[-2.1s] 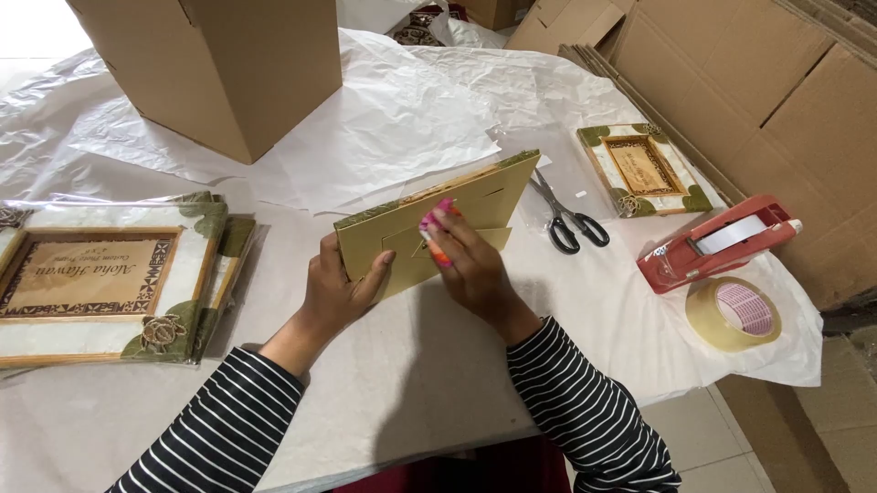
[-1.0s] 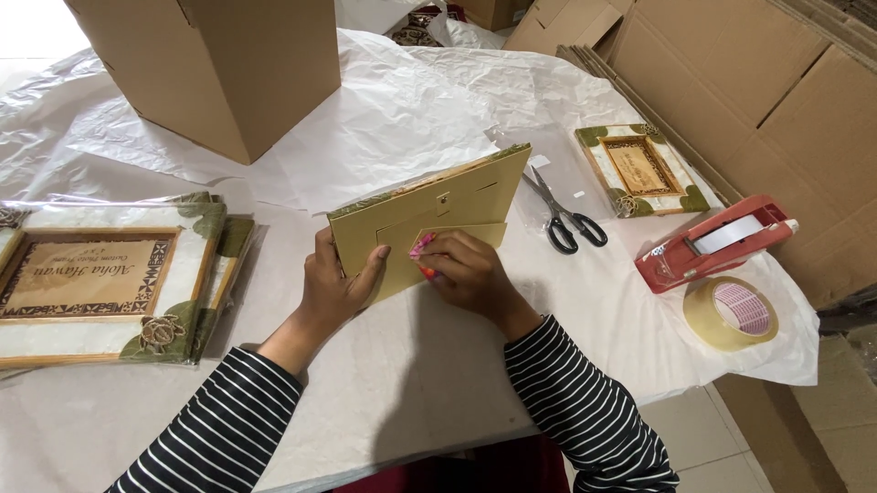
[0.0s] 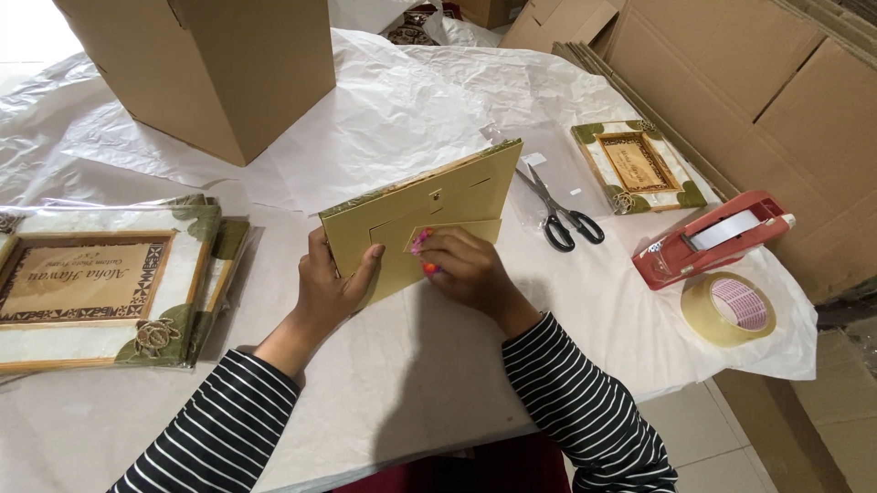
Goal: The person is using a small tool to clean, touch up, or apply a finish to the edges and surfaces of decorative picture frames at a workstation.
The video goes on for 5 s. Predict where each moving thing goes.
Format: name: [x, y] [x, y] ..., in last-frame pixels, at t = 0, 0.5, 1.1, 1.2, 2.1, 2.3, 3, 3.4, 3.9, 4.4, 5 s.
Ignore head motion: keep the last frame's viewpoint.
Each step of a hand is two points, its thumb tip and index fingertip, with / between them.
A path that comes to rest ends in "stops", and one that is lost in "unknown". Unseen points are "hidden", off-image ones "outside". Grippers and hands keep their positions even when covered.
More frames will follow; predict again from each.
pink multicolored cloth: [423, 252] [424, 249] [403, 250] [403, 250] [437, 232] [459, 217] [439, 230] [480, 197] [503, 205] [500, 212] [498, 236]
left hand: [381, 247]/[347, 232] [380, 245]/[348, 230] [383, 249]/[349, 233] [384, 247]/[350, 231] [384, 250]/[351, 236] [385, 252]/[352, 238] [383, 252]/[351, 235] [380, 247]/[348, 233] [370, 236]/[338, 221] stops
right hand: [422, 258]/[420, 257] [418, 255]/[420, 253] [404, 279]/[396, 268] [407, 276]/[395, 269] [432, 243]/[436, 230] [463, 219]/[463, 216] [434, 243]/[430, 232] [480, 195]/[477, 191] [497, 204]/[498, 196] [485, 218]/[480, 211] [469, 251]/[472, 250]

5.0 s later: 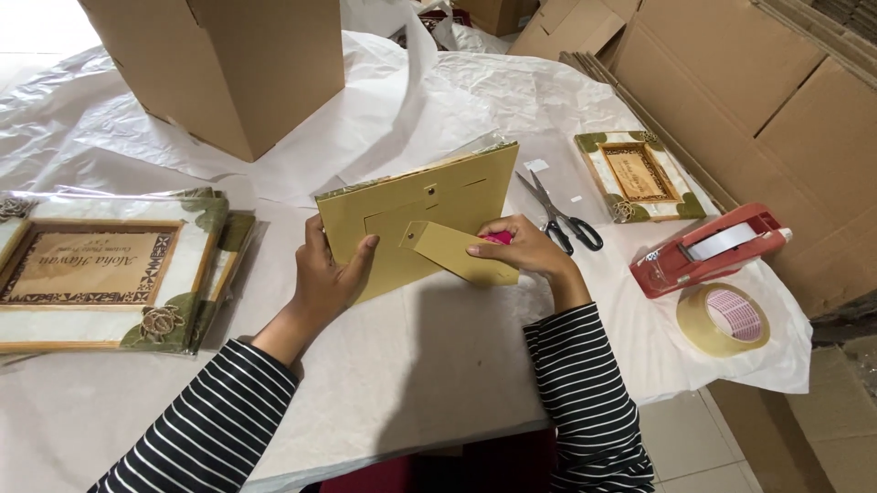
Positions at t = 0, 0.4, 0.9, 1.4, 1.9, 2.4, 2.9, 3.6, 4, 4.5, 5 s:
green and white picture frame: [418, 222] [415, 220] [415, 220] [437, 232] [440, 241] [440, 244] [439, 262] [392, 296] [401, 289] [409, 297] [414, 304]
pink multicolored cloth: [499, 238] [512, 232] [530, 207] [516, 223] [524, 241] [543, 249] [493, 267] [425, 292] [424, 253] [403, 248] [374, 329]
left hand: [370, 235]/[341, 215] [368, 232]/[339, 213] [367, 236]/[339, 218] [386, 262]/[354, 250] [375, 253]/[346, 238] [369, 231]/[353, 226] [369, 239]/[356, 231] [382, 227]/[386, 214] [388, 220]/[385, 214] [391, 219]/[381, 230] [386, 237]/[393, 229]
right hand: [470, 252]/[473, 251] [482, 253]/[488, 241] [492, 204]/[508, 205] [524, 188]/[507, 189] [548, 185]/[519, 203] [554, 189]/[521, 207] [514, 221]/[487, 253] [418, 289]/[412, 281] [420, 246]/[424, 248] [406, 264]/[397, 250] [388, 349]/[381, 352]

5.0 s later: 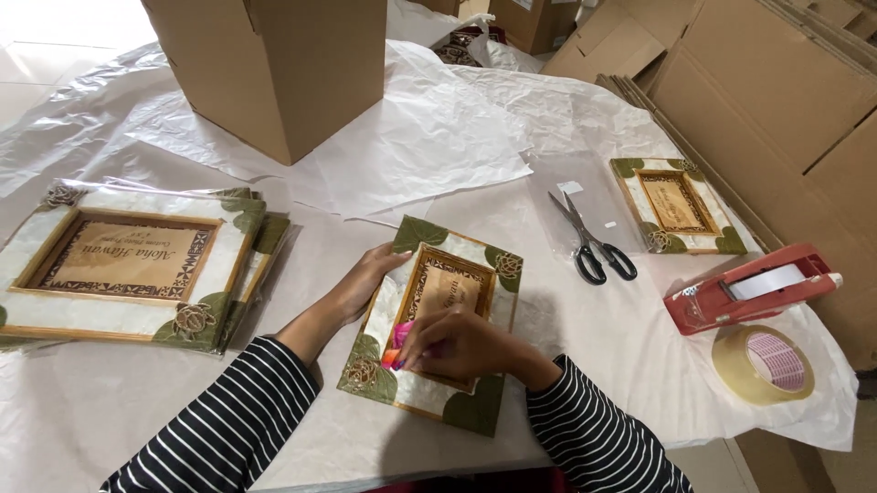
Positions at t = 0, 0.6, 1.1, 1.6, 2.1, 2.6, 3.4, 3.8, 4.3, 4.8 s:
pink multicolored cloth: [400, 345] [446, 363] [463, 277] [430, 267] [409, 341] [445, 351] [465, 273] [444, 265] stops
right hand: [413, 367]/[405, 369] [466, 381]/[461, 383] [471, 282]/[466, 284] [432, 296]/[417, 274] [409, 368]/[400, 364] [448, 374]/[445, 374] [469, 284]/[466, 287] [445, 291]/[432, 271] [447, 281]/[424, 259] [447, 281]/[425, 263]

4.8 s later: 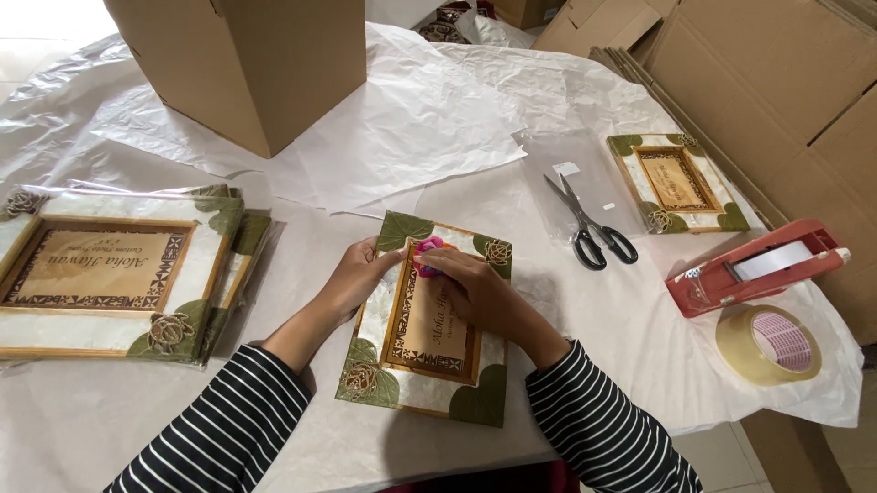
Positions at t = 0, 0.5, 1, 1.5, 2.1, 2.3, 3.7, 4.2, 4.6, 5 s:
green and white picture frame: [433, 315] [434, 315] [432, 309] [433, 309] [431, 309] [429, 309] [426, 260] stops
pink multicolored cloth: [430, 256] [425, 254] [411, 271] [406, 354] [459, 313] [445, 261] [493, 216] [493, 217] [498, 221] [500, 222]
left hand: [412, 252]/[415, 240] [412, 252]/[415, 240] [395, 247]/[399, 239] [399, 240]/[403, 235] [403, 246]/[404, 239] [406, 245]/[406, 239] [369, 207]/[362, 198] [361, 204]/[361, 194] [364, 200]/[366, 199] [365, 202]/[364, 205]
right hand: [440, 277]/[416, 258] [434, 267]/[416, 250] [410, 288]/[396, 286] [420, 355]/[409, 365] [457, 329]/[451, 329] [451, 271]/[449, 272] [484, 227]/[481, 216] [485, 229]/[483, 215] [489, 231]/[488, 221] [494, 234]/[493, 225]

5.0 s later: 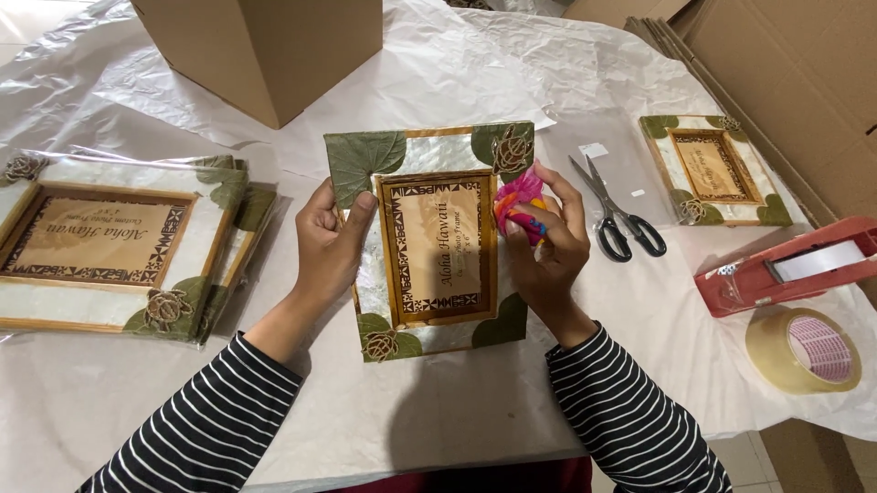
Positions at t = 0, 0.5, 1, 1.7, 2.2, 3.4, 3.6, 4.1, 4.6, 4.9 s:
green and white picture frame: [437, 246] [438, 247] [437, 247] [437, 247] [428, 250] [433, 272] [431, 265] [438, 265] stops
pink multicolored cloth: [521, 208] [522, 209] [521, 210] [521, 209] [488, 212] [406, 212] [403, 215] [409, 314] [382, 343] [380, 345]
left hand: [372, 181]/[372, 184] [372, 184]/[373, 181] [372, 182]/[374, 183] [373, 179]/[375, 179] [366, 180]/[372, 185] [377, 202]/[379, 219] [370, 199]/[375, 217] [375, 197]/[379, 216] stops
right hand: [513, 222]/[512, 211] [515, 224]/[514, 215] [513, 224]/[513, 214] [512, 225]/[512, 215] [485, 223]/[471, 209] [417, 212]/[396, 203] [403, 224]/[391, 210] [420, 332]/[400, 322] [377, 359]/[362, 348] [381, 362]/[369, 351]

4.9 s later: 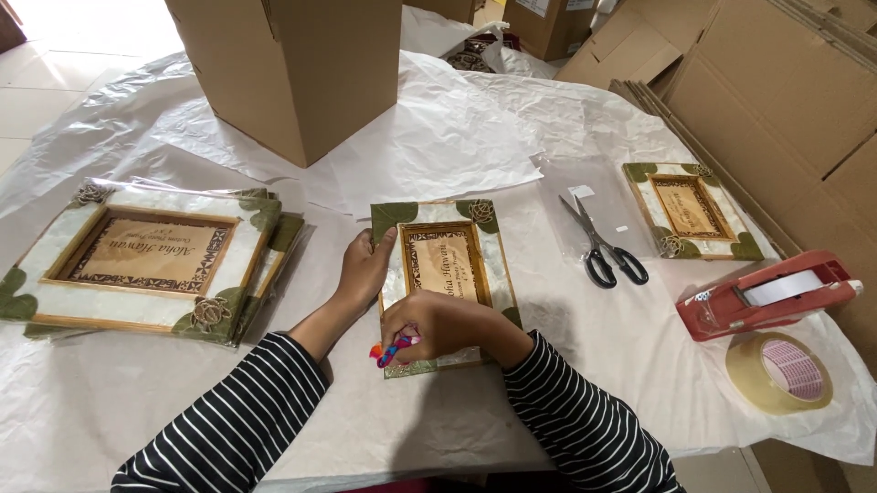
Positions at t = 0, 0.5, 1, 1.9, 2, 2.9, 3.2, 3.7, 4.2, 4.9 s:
pink multicolored cloth: [393, 349] [395, 306] [399, 282] [406, 239] [408, 238] [412, 242] [408, 256] [426, 277] [435, 252] [439, 247]
left hand: [396, 222]/[399, 239] [396, 225]/[395, 240] [396, 223]/[397, 238] [371, 224]/[385, 247] [373, 223]/[386, 247] [384, 227]/[392, 243] [385, 230]/[389, 244] [392, 230]/[393, 241] [392, 224]/[395, 236] [394, 223]/[396, 234]
right hand: [393, 364]/[383, 354] [395, 304]/[390, 297] [412, 277]/[394, 271] [408, 283]/[378, 254] [397, 287]/[377, 250] [419, 264]/[398, 253] [418, 268]/[396, 266] [425, 278]/[413, 277] [427, 271]/[398, 261] [430, 268]/[401, 262]

